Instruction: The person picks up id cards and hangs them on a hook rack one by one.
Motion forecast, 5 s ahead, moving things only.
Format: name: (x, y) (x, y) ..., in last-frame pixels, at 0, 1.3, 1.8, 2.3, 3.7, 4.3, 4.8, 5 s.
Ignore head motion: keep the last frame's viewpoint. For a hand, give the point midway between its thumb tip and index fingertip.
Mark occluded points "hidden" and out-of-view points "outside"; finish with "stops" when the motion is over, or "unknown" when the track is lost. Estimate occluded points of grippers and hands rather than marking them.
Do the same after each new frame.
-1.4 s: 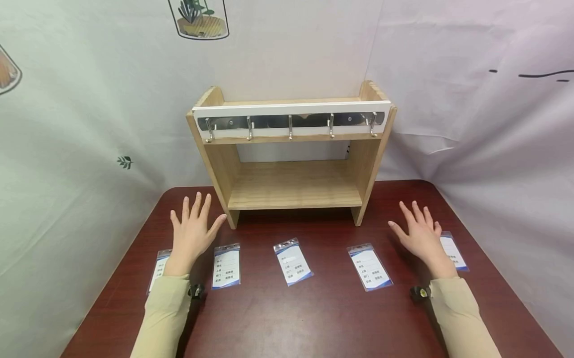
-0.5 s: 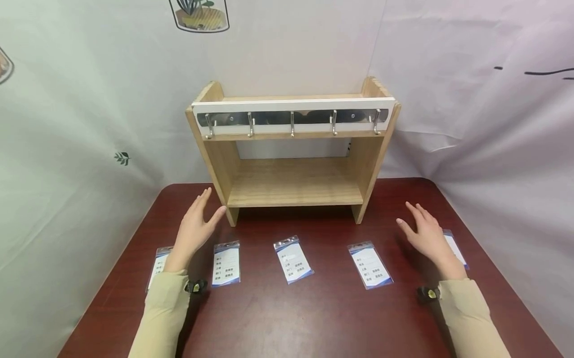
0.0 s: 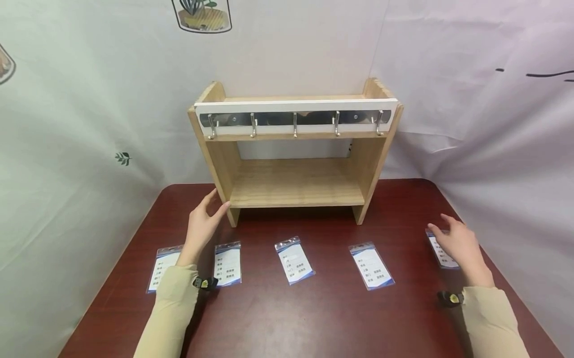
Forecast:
white and blue ID card: (443, 250) (446, 249) (444, 250) hidden (430, 221) (426, 195) (427, 173) (422, 168)
right hand: (437, 221) (461, 253) (456, 259) unknown

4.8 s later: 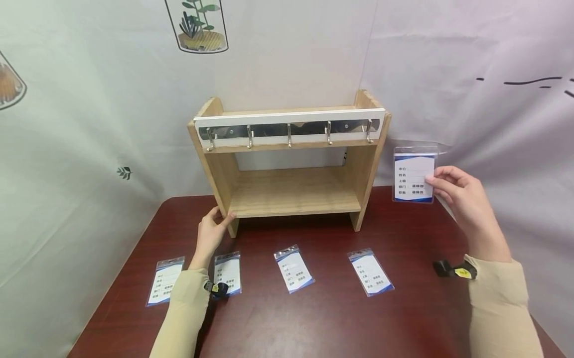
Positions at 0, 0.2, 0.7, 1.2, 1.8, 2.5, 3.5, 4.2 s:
white and blue ID card: (414, 175) (409, 170) (395, 160) (379, 164) (376, 169) (375, 170) (369, 169) (366, 165)
right hand: (430, 179) (425, 172) (410, 159) (392, 162) (387, 164) (384, 167) (380, 169) (372, 181)

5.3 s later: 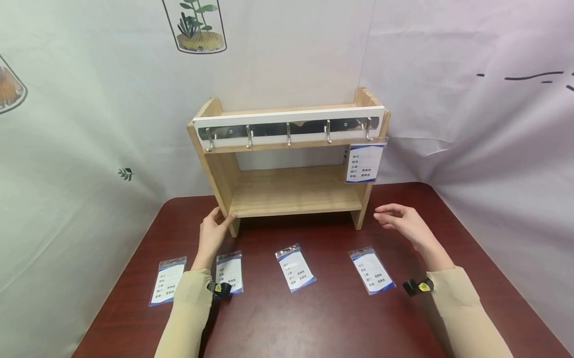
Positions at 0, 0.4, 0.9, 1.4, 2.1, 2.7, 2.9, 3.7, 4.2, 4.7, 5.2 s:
white and blue ID card: (371, 271) (371, 271) (371, 271) (371, 271) (371, 271) (371, 271) (371, 271) (370, 271) (369, 273) (368, 268) (368, 257)
right hand: (376, 215) (378, 229) (376, 245) (375, 250) (372, 256) (369, 255) (369, 257) (369, 259) (371, 261) (372, 257) (373, 242)

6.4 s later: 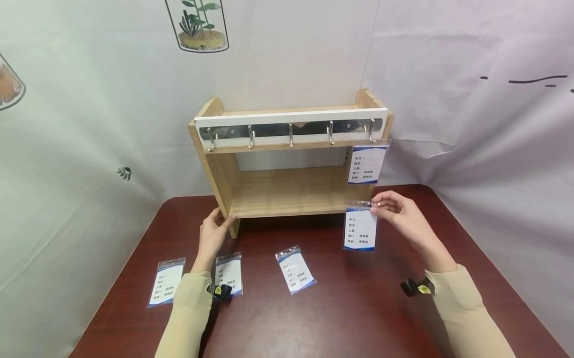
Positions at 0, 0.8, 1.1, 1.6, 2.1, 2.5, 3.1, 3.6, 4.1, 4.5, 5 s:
white and blue ID card: (361, 227) (346, 184) (338, 175) (334, 171) (333, 172) (331, 173) (325, 171) (324, 170) (325, 168) (326, 168) (331, 168)
right hand: (370, 207) (357, 156) (351, 144) (343, 139) (341, 141) (341, 142) (339, 145) (339, 145) (341, 147) (345, 150) (345, 162)

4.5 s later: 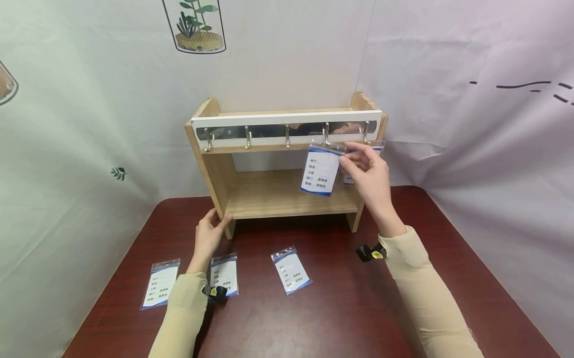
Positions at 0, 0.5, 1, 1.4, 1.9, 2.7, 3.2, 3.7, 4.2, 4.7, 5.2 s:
right hand: (340, 150) (340, 162) (336, 185) (332, 202) (317, 214) (301, 227) (293, 237) (291, 246) (290, 252) (291, 256) (291, 257)

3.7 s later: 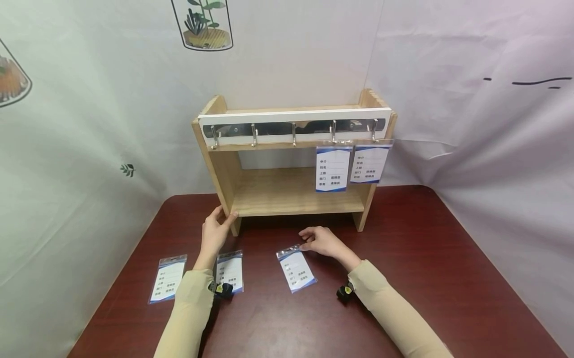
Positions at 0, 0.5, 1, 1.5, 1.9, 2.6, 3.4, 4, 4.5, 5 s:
right hand: (296, 244) (295, 250) (296, 255) (296, 256) (298, 255) (299, 255) (297, 254) (297, 250) (298, 248) (297, 241)

